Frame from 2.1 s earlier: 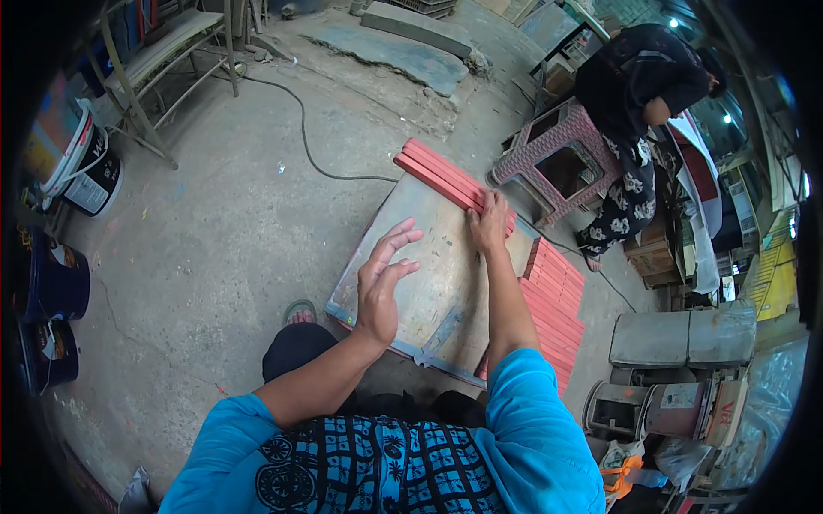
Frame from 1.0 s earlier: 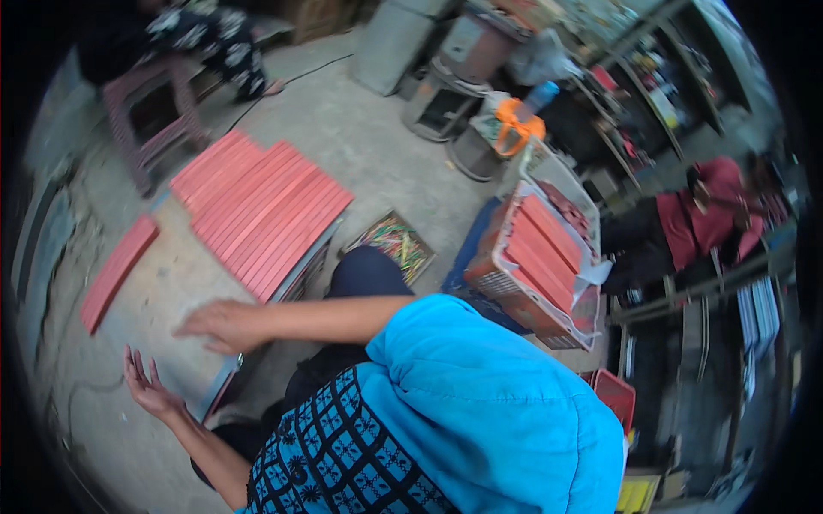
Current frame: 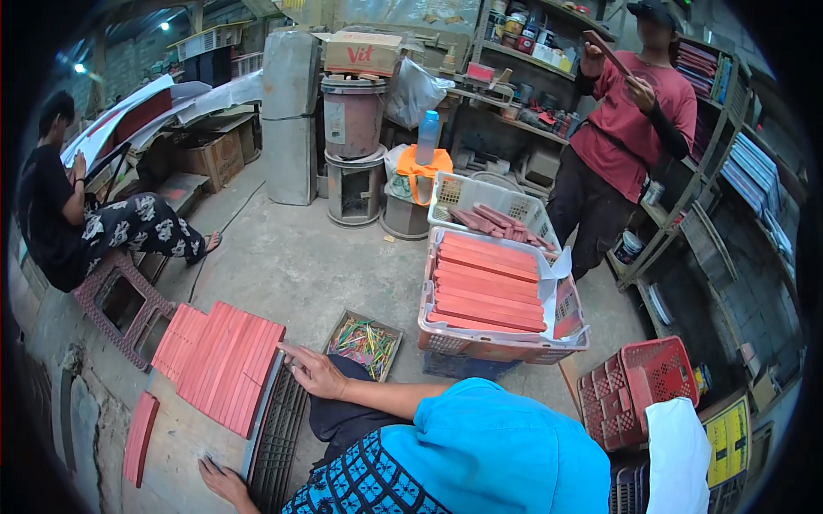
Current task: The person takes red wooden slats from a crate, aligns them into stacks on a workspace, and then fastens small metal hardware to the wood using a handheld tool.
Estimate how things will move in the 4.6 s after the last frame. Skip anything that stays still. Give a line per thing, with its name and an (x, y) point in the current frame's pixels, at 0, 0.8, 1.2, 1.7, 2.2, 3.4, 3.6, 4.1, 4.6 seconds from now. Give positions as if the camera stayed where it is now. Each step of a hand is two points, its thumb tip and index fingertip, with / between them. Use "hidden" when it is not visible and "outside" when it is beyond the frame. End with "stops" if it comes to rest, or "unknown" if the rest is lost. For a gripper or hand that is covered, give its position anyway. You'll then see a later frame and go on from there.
long thin metal nail: hidden hidden hidden hidden hidden (340, 309) (295, 335) (180, 401) (102, 444)
right hand: (297, 368)/(281, 341) (381, 306)/(383, 292) (391, 374)/(391, 374) (368, 354)/(366, 353) (354, 357)/(351, 352) (359, 319)/(356, 320) (298, 336)/(300, 338) (224, 478)/(207, 465) (260, 492)/(227, 489)

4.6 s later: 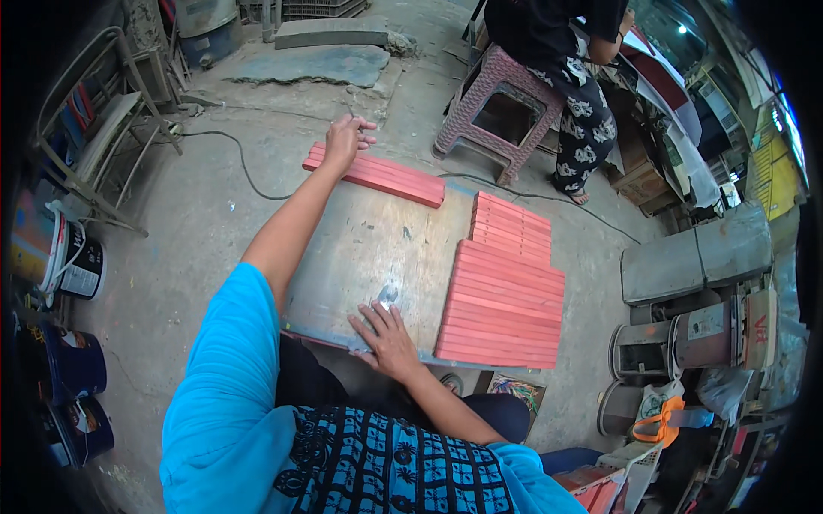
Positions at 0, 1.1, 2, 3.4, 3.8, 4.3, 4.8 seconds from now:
flat metal hand tool: (385, 303) (374, 319) (404, 308) (426, 209) (414, 128) (435, 121) (428, 136)
long thin metal nail: (350, 112) (363, 119) (371, 129) (392, 133) stops
left hand: (358, 119)/(367, 125) (367, 129)/(372, 137) (373, 139)/(378, 146) (391, 144)/(388, 144) stops
right hand: (360, 353)/(354, 315) (373, 345)/(365, 312) (403, 315)/(401, 294) (444, 229)/(432, 226) (439, 138)/(433, 143) (451, 118)/(452, 123) (436, 125)/(438, 130)

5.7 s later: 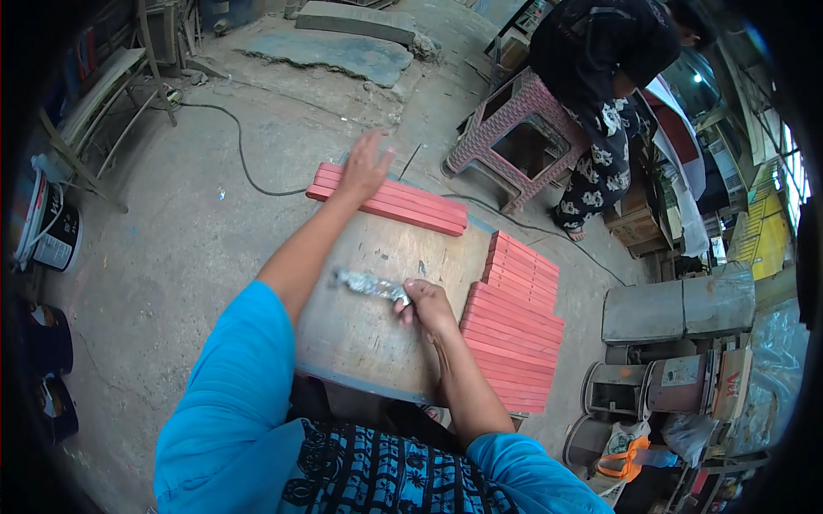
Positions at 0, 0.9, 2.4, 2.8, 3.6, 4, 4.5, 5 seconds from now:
flat metal hand tool: (370, 285) (367, 296) (351, 315) (481, 327) (484, 361) stops
left hand: (385, 153)/(383, 136) (332, 178)/(333, 144) (349, 294)/(375, 245) (312, 295)/(322, 269) (302, 245)/(305, 234) (298, 243)/(297, 231) (304, 266)/(307, 250) (309, 268)/(311, 252)
right hand: (408, 282)/(401, 291) (459, 236)/(469, 205) (369, 333)/(372, 325) (482, 341)/(484, 329) (568, 507)/(586, 505) outside outside outside

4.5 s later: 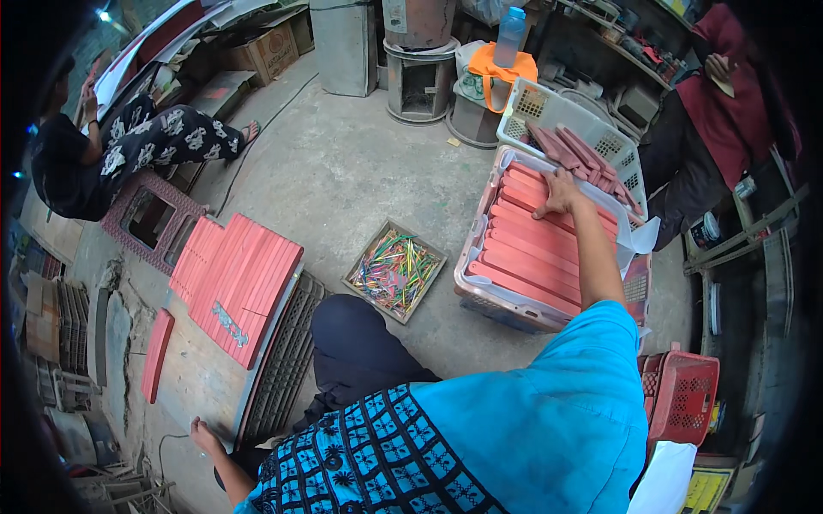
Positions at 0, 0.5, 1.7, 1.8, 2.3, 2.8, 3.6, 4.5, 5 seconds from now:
bundle of red wooden slats: (557, 200) (554, 212) (257, 377) (254, 382) (250, 387) (254, 392) (242, 398) (236, 434) (199, 436)
left hand: (201, 423)/(197, 417) (203, 420)/(199, 414) (258, 375)/(265, 350) (255, 384)/(262, 354) (247, 379)/(255, 353) (240, 382)/(251, 358) (210, 401)/(226, 363) (187, 437)/(191, 407) (164, 491)/(159, 470)
right hand: (537, 219)/(545, 168) (527, 231)/(539, 182) (247, 341)/(232, 316) (254, 342)/(241, 322) (259, 388)/(245, 353) (255, 392)/(246, 360) (238, 400)/(225, 373) (256, 457)/(215, 415) (225, 451)/(188, 435)

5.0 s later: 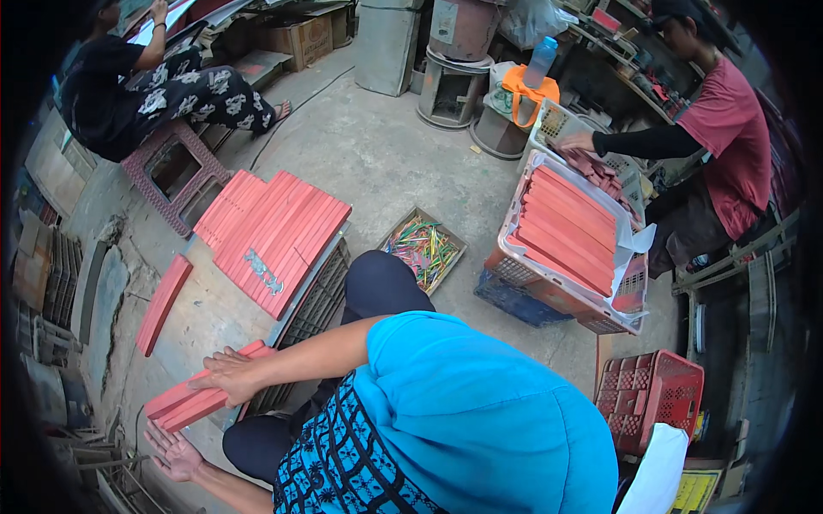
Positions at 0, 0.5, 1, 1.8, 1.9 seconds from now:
bundle of red wooden slats: (210, 387) (231, 388) (237, 392) (179, 327) (177, 325)
left hand: (150, 453)/(146, 430) (185, 438)/(183, 424) (198, 434)/(192, 426) (156, 373)/(153, 370) (156, 370)/(153, 367)
right hand: (235, 409)/(194, 387) (243, 397)/(215, 396) (258, 381)/(230, 366) (201, 314)/(174, 300) (200, 313)/(174, 299)

